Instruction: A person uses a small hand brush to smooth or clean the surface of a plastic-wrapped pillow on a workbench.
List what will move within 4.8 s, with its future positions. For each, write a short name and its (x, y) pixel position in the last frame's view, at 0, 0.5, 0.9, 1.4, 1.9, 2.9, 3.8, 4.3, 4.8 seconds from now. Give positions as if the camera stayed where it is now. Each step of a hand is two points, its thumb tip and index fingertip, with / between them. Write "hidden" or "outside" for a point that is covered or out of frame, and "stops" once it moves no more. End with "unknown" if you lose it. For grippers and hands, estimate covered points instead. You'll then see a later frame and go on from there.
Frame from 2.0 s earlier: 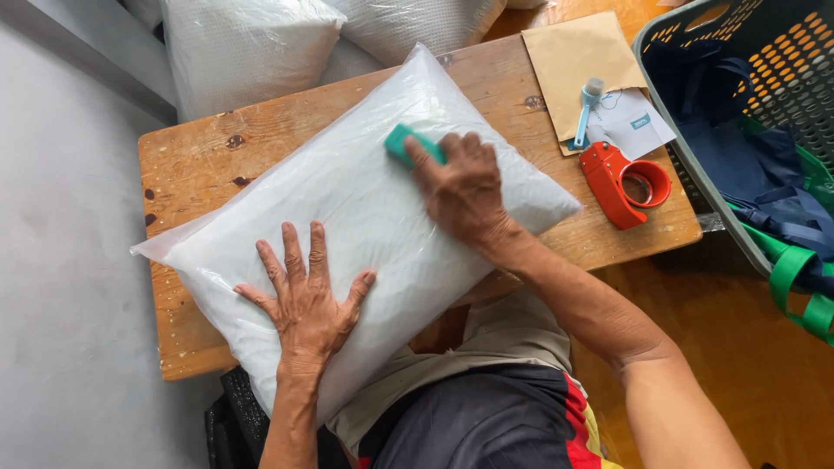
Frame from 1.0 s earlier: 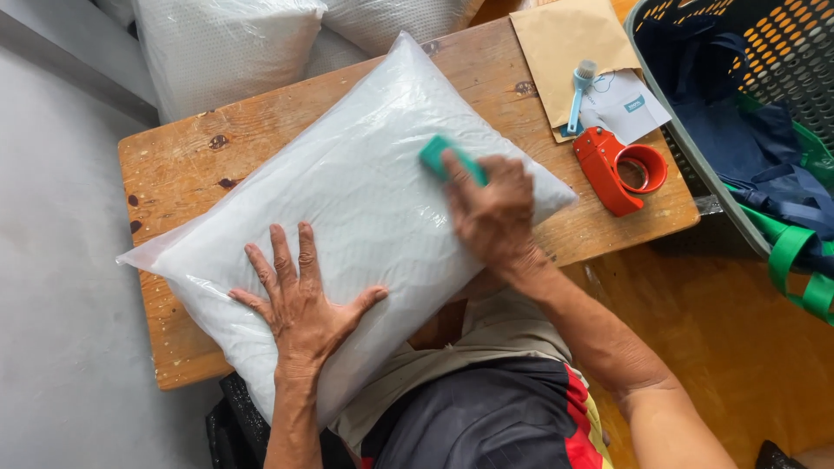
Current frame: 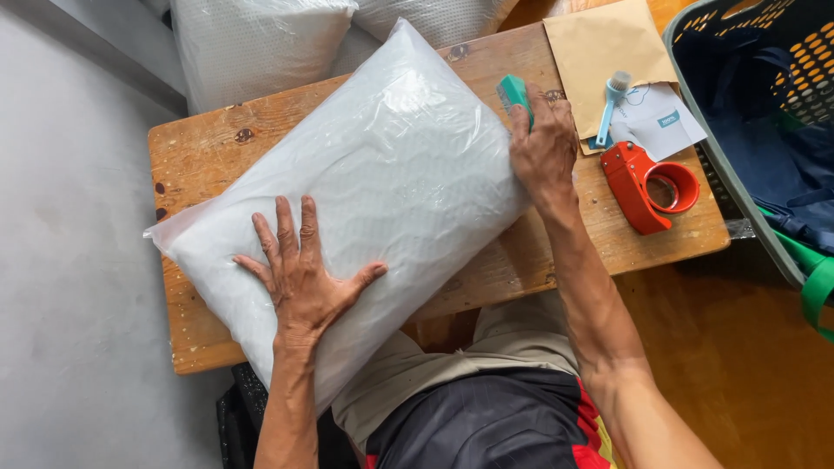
teal hand brush: (515, 100) (438, 159) (517, 128) (501, 160) (518, 128) (540, 147) (410, 307) (430, 272) (550, 164)
left hand: (386, 269)/(305, 196) (389, 294)/(315, 206) (392, 294)/(316, 206) (401, 317)/(330, 235) (407, 318)/(334, 238) (405, 315)/(336, 236) (399, 310)/(328, 231) (400, 314)/(329, 232) (404, 315)/(334, 235)
right hand: (519, 107)/(534, 81) (441, 177)/(430, 146) (520, 143)/(541, 104) (492, 174)/(506, 142) (526, 133)/(520, 114) (547, 154)/(548, 137) (415, 315)/(422, 291) (436, 287)/(445, 253) (539, 174)/(577, 144)

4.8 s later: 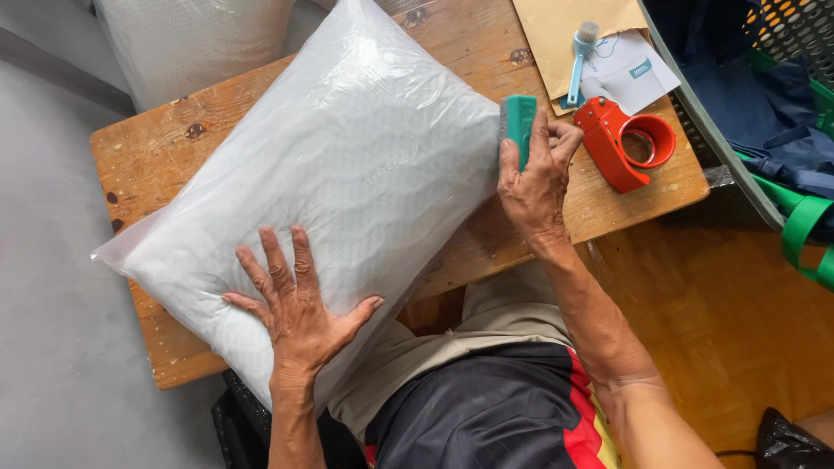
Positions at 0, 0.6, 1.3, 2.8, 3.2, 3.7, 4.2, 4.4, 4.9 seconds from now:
plastic-wrapped white pillow: (315, 198) (315, 198) (314, 194) (296, 205) (290, 204) (271, 218) (282, 211) stops
teal hand brush: (517, 128) (539, 134) (406, 280) (416, 32) (252, 178) (336, 50) (367, 4) (285, 68) (243, 66)
left hand: (382, 304)/(294, 229) (380, 302)/(292, 227) (374, 301)/(287, 225) (355, 291)/(279, 249) (356, 287)/(257, 258) (323, 279)/(219, 234) (326, 253)/(243, 214) (327, 251)/(243, 216) (331, 257)/(246, 221)
right hand: (506, 140)/(543, 104) (532, 149)/(559, 117) (411, 294)/(412, 261) (424, 40)/(428, 37) (242, 197)/(250, 173) (337, 60)/(338, 26) (370, 3)/outside (286, 80)/(288, 59) (267, 85)/(238, 58)

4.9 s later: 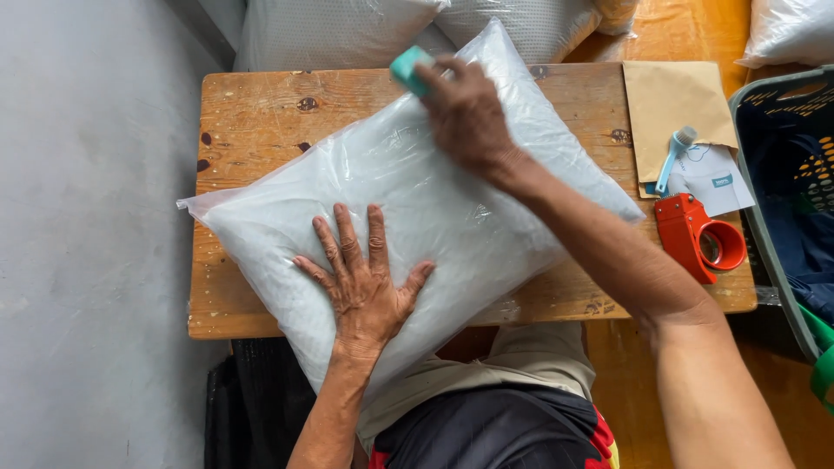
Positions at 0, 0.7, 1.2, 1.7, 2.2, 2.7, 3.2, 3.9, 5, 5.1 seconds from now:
teal hand brush: (414, 72) (483, 2) (286, 160) (448, 63) (500, 35) (537, 18) (364, 139) (349, 112) (607, 200) (618, 272)
right hand: (425, 94)/(417, 64) (488, 10)/(493, 2) (320, 168)/(310, 168) (469, 56)/(445, 55) (505, 42)/(500, 18) (536, 22)/outside (384, 170)/(386, 152) (387, 113)/(342, 106) (627, 212)/(594, 183) (638, 280)/(597, 252)

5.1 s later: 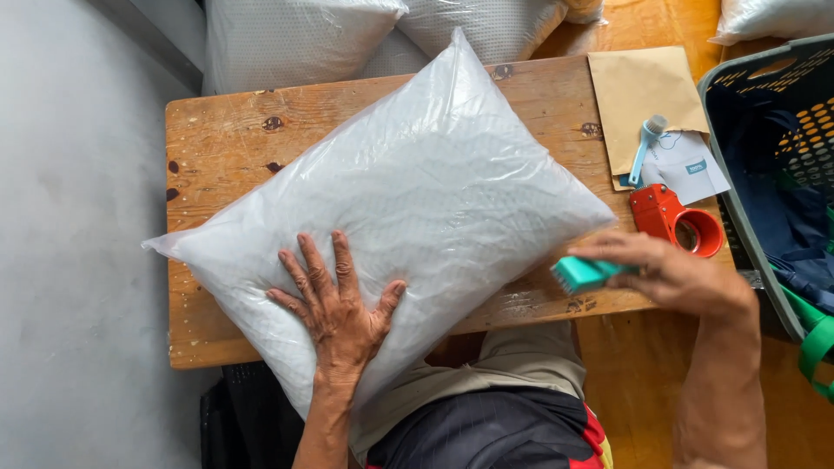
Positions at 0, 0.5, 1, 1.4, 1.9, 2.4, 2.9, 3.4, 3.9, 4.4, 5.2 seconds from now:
plastic-wrapped white pillow: (380, 224) (378, 227) (368, 213) (369, 217) (367, 208) (367, 222) (356, 223) (363, 217) (357, 225) (335, 231) (352, 219)
teal hand brush: (589, 272) (523, 214) (420, 180) (474, 230) (432, 343) (461, 214) (464, 178) (335, 373) (296, 324) (384, 105) (339, 103)
left hand: (405, 282)/(336, 235) (281, 244)/(236, 209) (338, 331)/(240, 336) (325, 335)/(267, 341) (332, 335)/(287, 332) (322, 343)/(282, 335) (314, 356)/(282, 334) (263, 377)/(281, 328) (229, 400)/(255, 323) (296, 356)/(261, 321) (333, 332)/(254, 312)
right hand: (610, 279)/(566, 254) (524, 227)/(535, 188) (435, 204)/(430, 168) (478, 248)/(485, 211) (439, 349)/(434, 321) (465, 237)/(471, 196) (472, 191)/(479, 161) (365, 386)/(339, 369) (328, 342)/(301, 324) (392, 121)/(397, 91) (350, 125)/(353, 105)

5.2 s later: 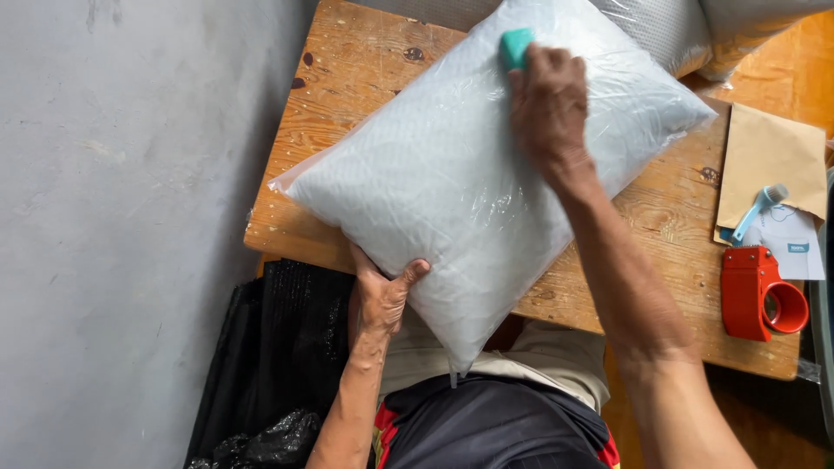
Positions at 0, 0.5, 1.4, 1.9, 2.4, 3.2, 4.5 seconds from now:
plastic-wrapped white pillow: (489, 163) (486, 158) (477, 158) (470, 162) (486, 161) (504, 165) (538, 175)
teal hand brush: (517, 50) (407, 79) (370, 104) (318, 155) (265, 205) (529, 359) (673, 194)
left hand: (432, 260)/(353, 216) (392, 253)/(338, 210) (384, 237)/(321, 210) (381, 250)/(314, 218) (396, 247)/(325, 212) (403, 245)/(339, 202) (565, 317)/(522, 270)
right hand: (516, 75)/(528, 57) (420, 113)/(415, 77) (363, 110)/(395, 115) (454, 43)/(452, 45) (287, 211)/(296, 210) (540, 379)/(527, 338) (673, 214)/(706, 178)

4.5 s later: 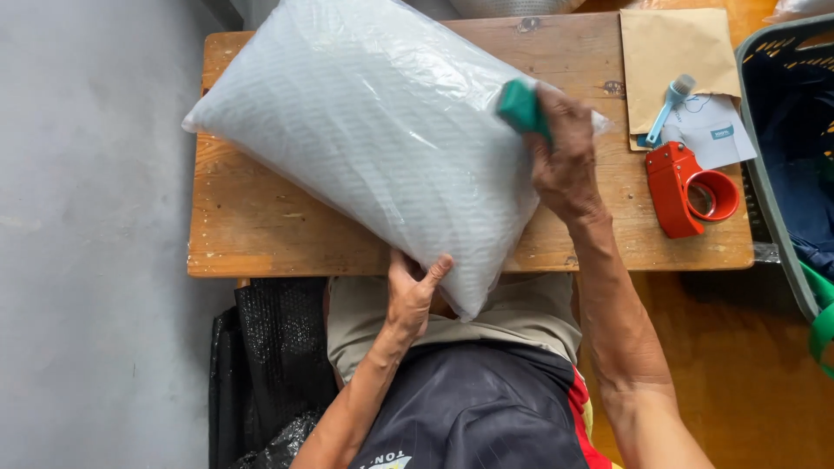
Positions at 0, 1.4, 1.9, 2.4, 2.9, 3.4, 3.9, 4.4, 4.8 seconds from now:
plastic-wrapped white pillow: (391, 130) (402, 132) (408, 126) (412, 128) (405, 120) (406, 121) (407, 123) (411, 128) (414, 120)
teal hand brush: (524, 111) (478, 239) (523, 191) (590, 121) (542, 83) (505, 54) (643, 100) (634, 117) (518, 233)
left hand: (449, 256)/(420, 226) (459, 264)/(439, 248) (443, 261)/(329, 237) (465, 191)/(440, 129) (458, 199)/(440, 146) (458, 201)/(439, 148) (461, 201)/(443, 146) (459, 207)/(443, 151) (462, 200)/(444, 145)
right hand: (534, 130)/(542, 86) (468, 259)/(492, 224) (512, 209)/(546, 170) (585, 131)/(604, 104) (526, 90)/(534, 63) (506, 62)/(504, 40) (639, 113)/(672, 83) (622, 126)/(661, 105) (519, 254)/(527, 218)

